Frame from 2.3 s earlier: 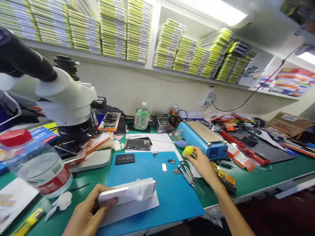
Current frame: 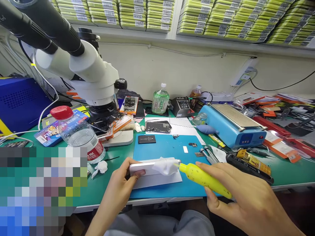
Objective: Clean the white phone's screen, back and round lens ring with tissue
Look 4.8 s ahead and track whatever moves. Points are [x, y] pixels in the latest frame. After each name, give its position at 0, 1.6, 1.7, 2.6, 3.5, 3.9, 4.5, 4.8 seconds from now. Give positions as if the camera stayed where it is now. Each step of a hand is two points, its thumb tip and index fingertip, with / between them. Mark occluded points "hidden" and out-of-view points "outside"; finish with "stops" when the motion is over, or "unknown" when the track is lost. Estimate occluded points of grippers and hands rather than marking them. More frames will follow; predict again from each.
white tissue: [166, 167] hidden hidden [142, 169] hidden hidden [165, 167] [168, 166]
yellow squeeze bottle: [204, 180] [221, 138] [217, 138] [215, 136] stops
right hand: [211, 179]/[200, 165] [219, 137]/[222, 135] [215, 138]/[221, 137] [152, 191]/[153, 162] [161, 174]/[152, 162] [169, 172]/[159, 161] [172, 171]/[161, 161] [171, 174]/[160, 163]

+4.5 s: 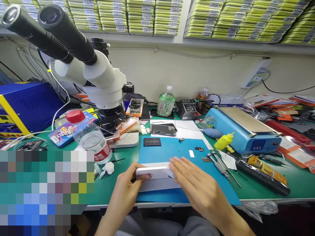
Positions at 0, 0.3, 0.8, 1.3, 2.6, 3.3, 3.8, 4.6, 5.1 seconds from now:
white Huawei phone: [160, 172] [158, 173] [159, 174] [159, 177] [156, 179] [153, 178] [154, 178] [154, 180] [157, 179]
white tissue: [170, 172] [174, 172] [180, 171] [185, 180] [172, 174] [158, 172] [163, 172] [167, 174] [179, 174]
right hand: [177, 177]/[167, 166] [176, 180]/[166, 168] [187, 176]/[176, 168] [188, 171]/[184, 168] [176, 171]/[176, 176] [166, 170]/[165, 176] [167, 169]/[166, 177] [174, 172]/[171, 176] [181, 171]/[174, 172]

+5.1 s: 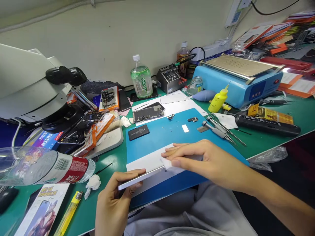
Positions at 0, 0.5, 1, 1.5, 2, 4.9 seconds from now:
white Huawei phone: [150, 174] [143, 163] [157, 150] [159, 156] [157, 154] [168, 164]
white tissue: [170, 165] [198, 146] [191, 121] [167, 142] hidden [157, 165]
left hand: [136, 176]/[136, 177] [129, 170]/[125, 174] [146, 162]/[139, 168] [158, 166]/[158, 153] [154, 165]/[155, 168] [150, 173]/[160, 168]
right hand: [169, 161]/[165, 163] [203, 141]/[199, 145] [201, 126]/[183, 126] [181, 146]/[169, 140] unknown

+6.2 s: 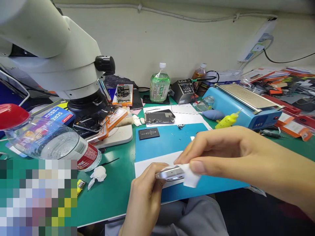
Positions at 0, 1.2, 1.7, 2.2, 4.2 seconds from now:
white Huawei phone: [170, 174] [172, 165] [167, 158] [170, 154] [166, 172]
white tissue: [190, 175] [226, 148] [205, 154] [203, 154] [184, 152]
left hand: [162, 173]/[172, 171] [169, 170]/[170, 168] [175, 160]/[171, 147] [143, 131]/[183, 132] [147, 145]/[180, 148]
right hand: [187, 171]/[183, 171] [232, 141]/[225, 140] [214, 145]/[206, 144] [213, 148]/[205, 146] [190, 154]/[188, 151]

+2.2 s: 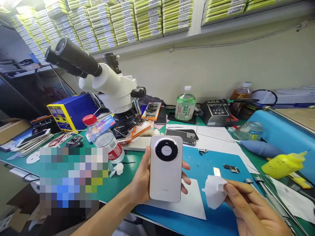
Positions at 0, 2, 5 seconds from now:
white Huawei phone: [166, 169] [166, 190] hidden
white tissue: [215, 191] [187, 177] [183, 184]
left hand: [148, 142]/[184, 154] [156, 158]/[187, 172] unknown
right hand: [225, 185]/[223, 183] [196, 183]/[190, 176] [195, 203]/[181, 195]

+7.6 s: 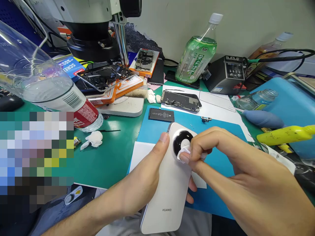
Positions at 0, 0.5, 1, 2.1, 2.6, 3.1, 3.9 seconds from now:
white tissue: [185, 153] [187, 153] [181, 149] [183, 148] [185, 144] [183, 143] [215, 154]
left hand: [164, 130]/[200, 184] [166, 130]/[200, 181] [164, 130]/[202, 188] [166, 132]/[199, 184] [176, 131]/[200, 178] [167, 131]/[200, 176] [162, 134]/[202, 174]
right hand: [196, 153]/[195, 163] [200, 153]/[198, 162] [195, 151]/[191, 158] [190, 145]/[190, 152] [195, 138]/[193, 146] [195, 139]/[195, 148] [218, 145]/[231, 154]

